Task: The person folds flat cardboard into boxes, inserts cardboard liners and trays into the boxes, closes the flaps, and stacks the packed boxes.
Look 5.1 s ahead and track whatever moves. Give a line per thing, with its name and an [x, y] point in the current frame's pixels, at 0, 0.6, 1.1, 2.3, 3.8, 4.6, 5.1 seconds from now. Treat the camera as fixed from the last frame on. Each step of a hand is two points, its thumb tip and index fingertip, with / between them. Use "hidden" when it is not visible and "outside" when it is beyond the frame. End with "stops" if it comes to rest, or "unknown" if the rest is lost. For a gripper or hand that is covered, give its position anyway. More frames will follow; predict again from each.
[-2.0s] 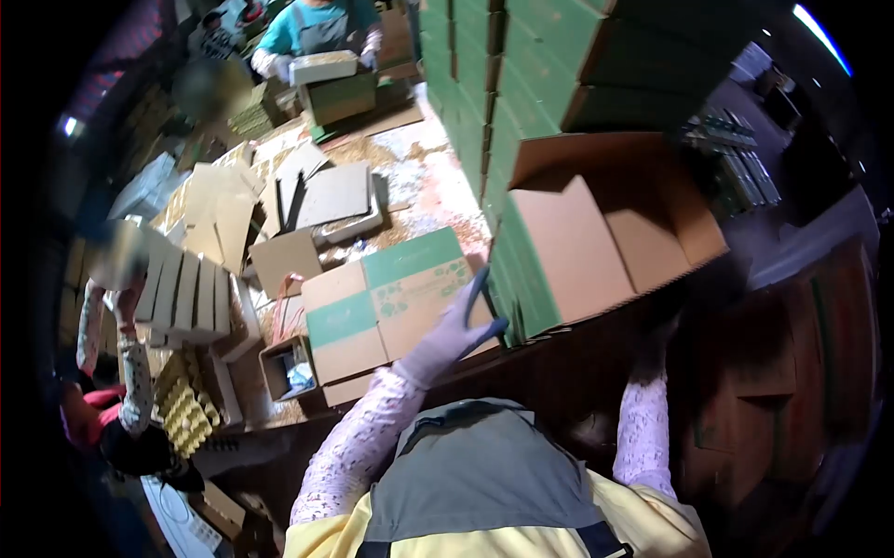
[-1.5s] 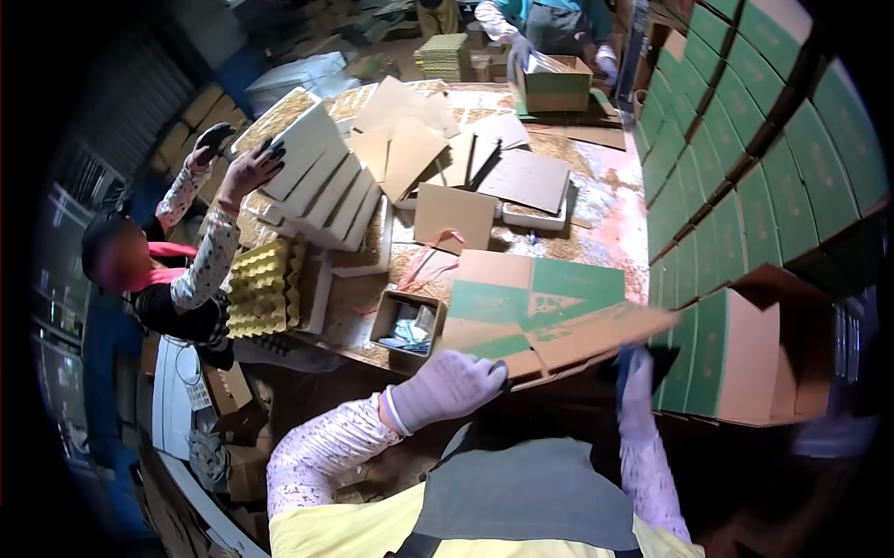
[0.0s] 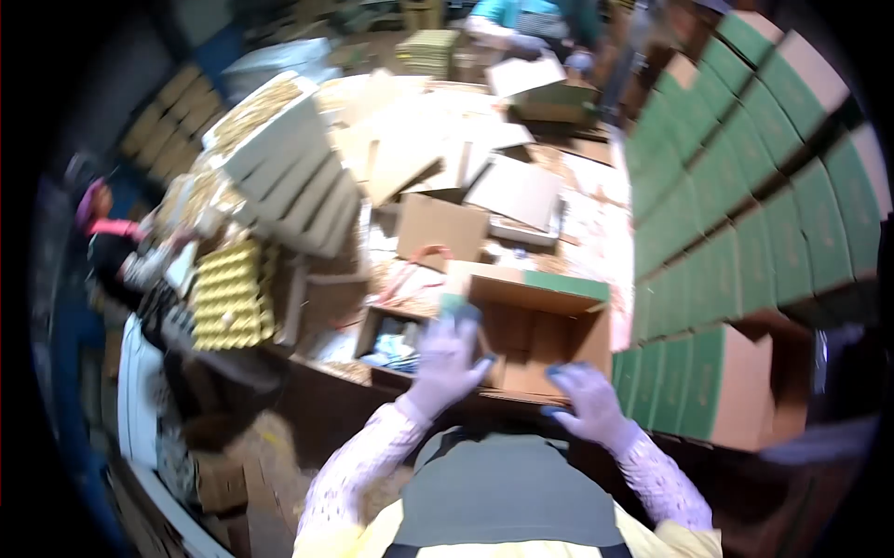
white foam tray with husks: [268, 126] [255, 135] [327, 180] [528, 331] [528, 331] [528, 331] hidden
cardboard liner sheet: [514, 193] [514, 193] [514, 193] [520, 190] [608, 187] [676, 251] [591, 239]
cardboard liner sheet: hidden hidden hidden hidden hidden [430, 176] [541, 328]
small printed packet: hidden hidden hidden [400, 316] [580, 335] [580, 335] hidden
left hand: [492, 368]/[482, 325] [215, 163]/[227, 169] [258, 216]/[283, 202] [415, 332]/[405, 318] [532, 272]/[506, 236] [398, 179]/[407, 196] [485, 295]/[486, 298]
right hand: [554, 403]/[563, 371] [586, 336]/[602, 317] [590, 331]/[601, 319] [479, 227]/[485, 203] [663, 258]/[671, 239] [725, 317]/[731, 305] [550, 339]/[546, 323]

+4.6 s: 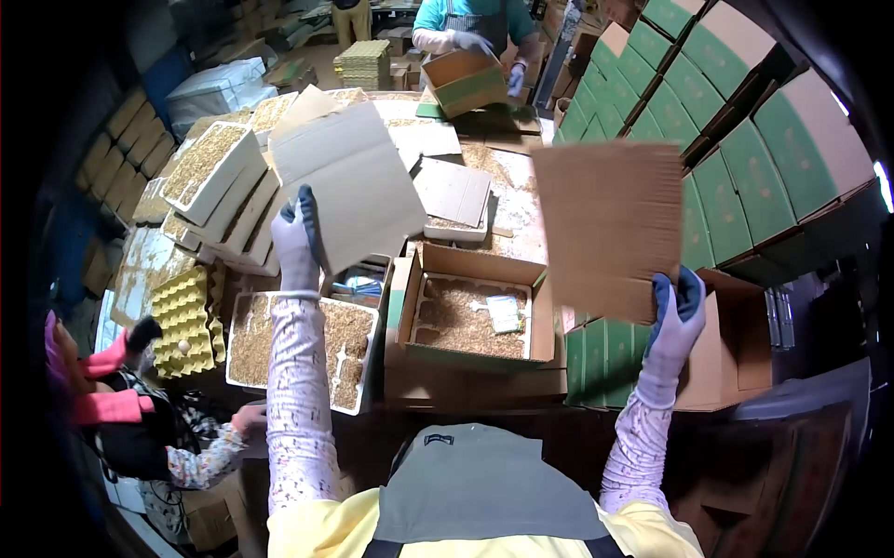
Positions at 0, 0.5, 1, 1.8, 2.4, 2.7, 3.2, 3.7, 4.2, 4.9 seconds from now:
green and brown cardboard box: [475, 321] [474, 326] [483, 328] [726, 336] stops
green and brown cardboard box: [400, 310] [400, 310] [400, 310] [400, 310] [491, 348] [496, 357] [516, 356] [481, 347] [495, 319] [482, 326]
cardboard liner sheet: [609, 230] [524, 230] stops
cardboard liner sheet: [349, 184] [472, 318] [489, 338] [489, 338] hidden hidden hidden hidden hidden hidden
left hand: [318, 190]/[329, 206] [416, 294]/[421, 297] [432, 321]/[434, 307] [702, 351]/[670, 295] [433, 416]/[438, 396] [464, 387]/[456, 366] [473, 369]/[460, 368] [477, 322]/[500, 307] [470, 363]/[459, 319] [322, 401]/[321, 405]
right hand: [654, 283]/[659, 270] [483, 328]/[478, 314] [534, 327]/[536, 327] [743, 384]/[742, 367] [526, 425]/[515, 419] [562, 303]/[569, 317] [583, 310]/[593, 327] [541, 396]/[529, 378] [539, 369]/[548, 349] [549, 345]/[557, 335]

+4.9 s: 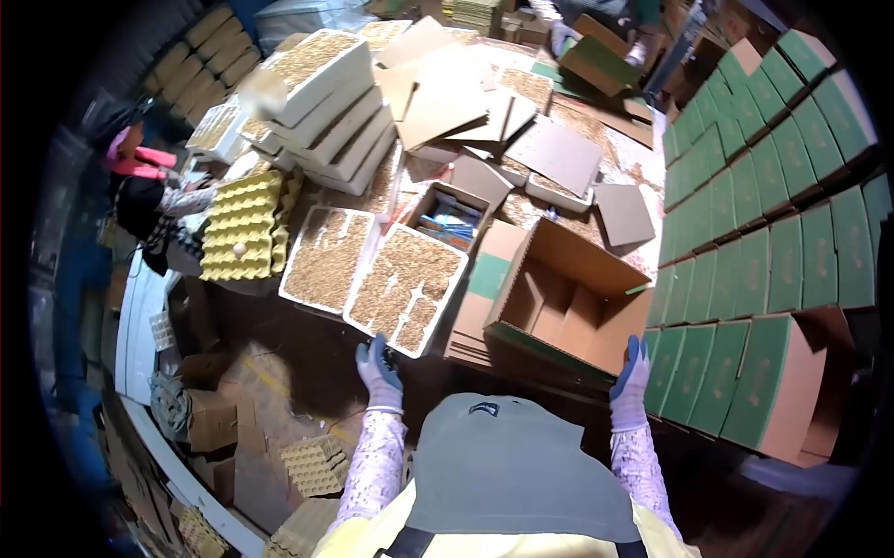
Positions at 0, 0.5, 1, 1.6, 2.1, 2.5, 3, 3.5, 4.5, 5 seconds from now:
green and brown cardboard box: [570, 300] [570, 305] [575, 306] [552, 293] [549, 300] [549, 300] [549, 300] [550, 297] [833, 392] [828, 384]
green and brown cardboard box: [486, 279] [486, 279] [486, 279] [486, 279] [486, 279] [486, 279] [486, 279] [486, 279] [486, 279] [557, 320]
white foam tray with husks: [405, 289] [393, 309] [494, 248] [555, 295] [548, 299] [548, 299] hidden hidden hidden hidden
cardboard liner sheet: [624, 213] [624, 213] [624, 213] [624, 213] [627, 210] [661, 208] [569, 278] hidden hidden hidden
left hand: [383, 336]/[379, 339] [370, 347]/[365, 335] [411, 276]/[444, 266] [522, 303]/[495, 290] [455, 222]/[456, 208] [450, 209]/[440, 204] [470, 237]/[474, 230] [521, 285]/[504, 263] [829, 393]/[841, 345] [497, 379]/[515, 347]
right hand: [632, 339]/[639, 331] [630, 339]/[632, 328] [630, 317]/[624, 304] [650, 296]/[636, 287] [623, 230]/[620, 229] [678, 250]/[678, 243] [578, 321]/[570, 298] [601, 304]/[603, 303] [809, 445]/[816, 430] [688, 483]/[708, 461]

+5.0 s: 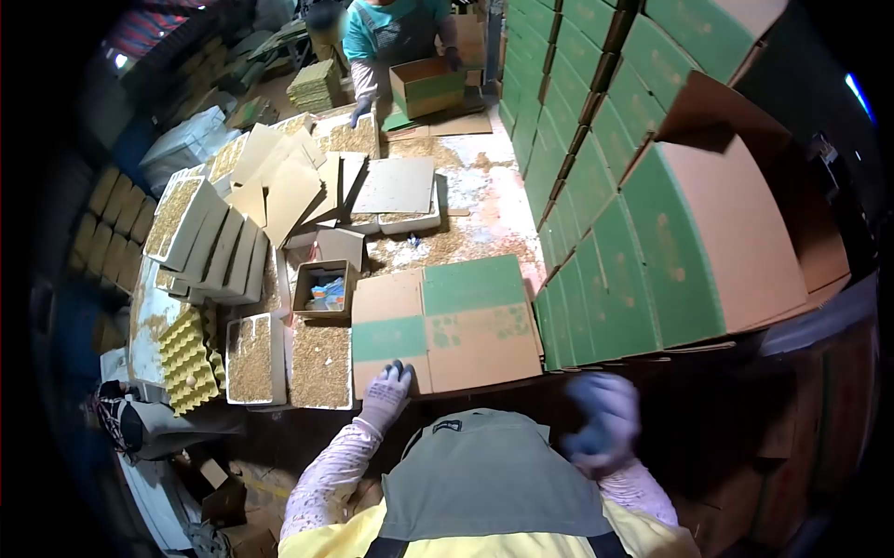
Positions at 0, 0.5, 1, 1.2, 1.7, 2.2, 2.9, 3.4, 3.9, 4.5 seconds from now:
green and brown cardboard box: [444, 328] [437, 334] [438, 319] [449, 316] [427, 295] [451, 308] [424, 360] [416, 312] stops
white foam tray with husks: [321, 365] [321, 365] [321, 365] [321, 365] [321, 365] [304, 353] [389, 282] [405, 308] [384, 314] [384, 314]
cardboard liner sheet: [395, 186] [395, 186] [395, 186] [395, 186] [395, 186] [395, 186] [395, 186] [395, 186] [396, 191] [393, 203]
left hand: [410, 401]/[408, 368] [381, 349]/[377, 346] [414, 290]/[439, 270] [424, 281]/[417, 220] [385, 371]/[386, 366] [308, 380]/[290, 392] [313, 311]/[320, 290] [362, 321]/[359, 318] [312, 287]/[308, 281] [302, 281]/[302, 275]
right hand: [578, 427]/[595, 393] [492, 259]/[510, 277] [488, 357]/[473, 339] [493, 345]/[502, 308] [461, 363]/[469, 348] [492, 303]/[509, 285] [470, 285]/[465, 280] [479, 284]/[482, 273] [361, 235]/[354, 217] [403, 216]/[386, 198]

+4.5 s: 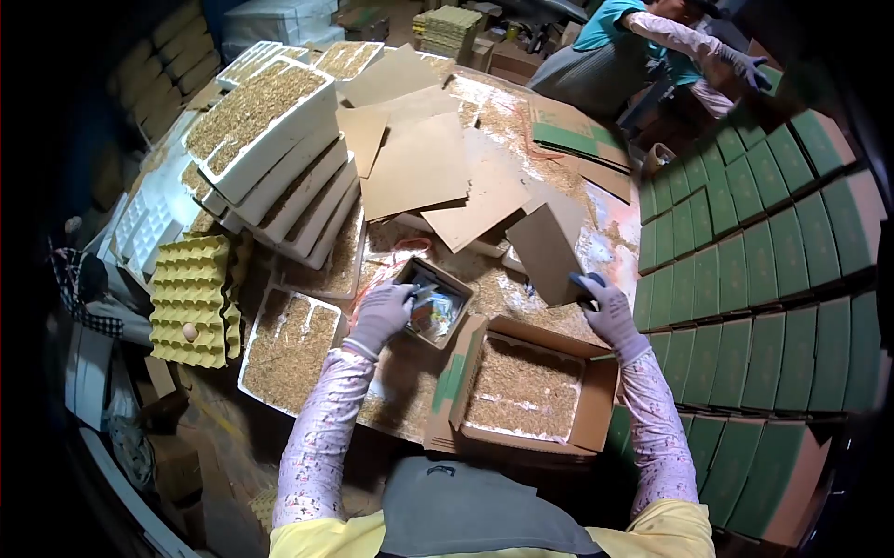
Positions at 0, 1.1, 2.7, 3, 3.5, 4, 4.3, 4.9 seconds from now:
green and brown cardboard box: [531, 391] [531, 391] [819, 495] [824, 484] [822, 476] stops
green and brown cardboard box: [450, 384] [450, 384] [450, 384] [450, 384] [558, 423] [559, 439] [559, 417] [577, 397]
cardboard liner sheet: [548, 254] [577, 399] hidden hidden hidden hidden hidden hidden
left hand: [413, 300]/[412, 288] [463, 335]/[472, 338] [810, 490]/[837, 462] [815, 497]/[832, 459] [494, 482]/[509, 463] [524, 425]/[506, 423] [561, 420]/[587, 413] [555, 446]/[546, 411]
right hand: [583, 303]/[577, 273] [582, 454]/[584, 437] [797, 506]/[805, 487] [788, 512]/[796, 496] [592, 528]/[589, 514] [657, 411]/[662, 429] [602, 464]/[593, 449] [603, 455]/[611, 433]

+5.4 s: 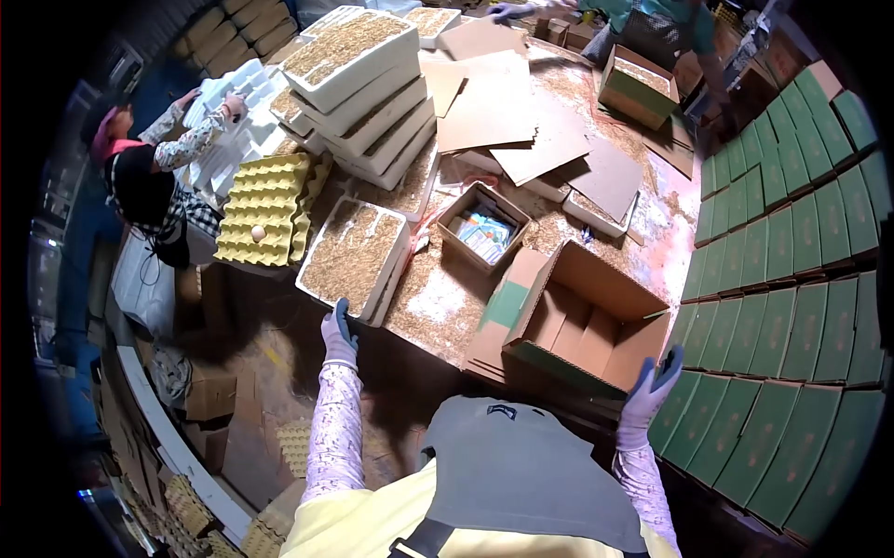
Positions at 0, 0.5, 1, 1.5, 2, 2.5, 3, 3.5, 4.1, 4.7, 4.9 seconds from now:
green and brown cardboard box: [587, 321] [587, 327] [566, 370] [587, 326] [579, 325] [579, 325] [579, 325] [580, 328] [578, 331] hidden hidden
white foam tray with husks: [353, 257] [350, 279] [620, 304] [587, 329] [578, 328] [578, 328] [578, 328] hidden hidden hidden hidden
cardboard liner sheet: [606, 177] [606, 177] [606, 177] [606, 177] [605, 169] [591, 226] [671, 263] [580, 318] hidden hidden hidden
small printed packet: hidden hidden hidden hidden [485, 221] [480, 197] [637, 317] hidden hidden hidden hidden
left hand: [340, 299]/[341, 308] [318, 312]/[324, 299] [582, 285]/[585, 283] [550, 324]/[541, 315] [485, 225]/[483, 219] [484, 211]/[486, 200] [623, 222]/[636, 185] [542, 248]/[548, 249] [561, 321]/[552, 307] unknown
right hand: [642, 363]/[664, 347] [650, 359]/[646, 350] [660, 363]/[649, 347] [669, 339]/[680, 329] [558, 156]/[545, 139] [630, 216]/[629, 207] [760, 338]/[768, 315] [583, 353]/[592, 329] [629, 349]/[633, 356] unknown

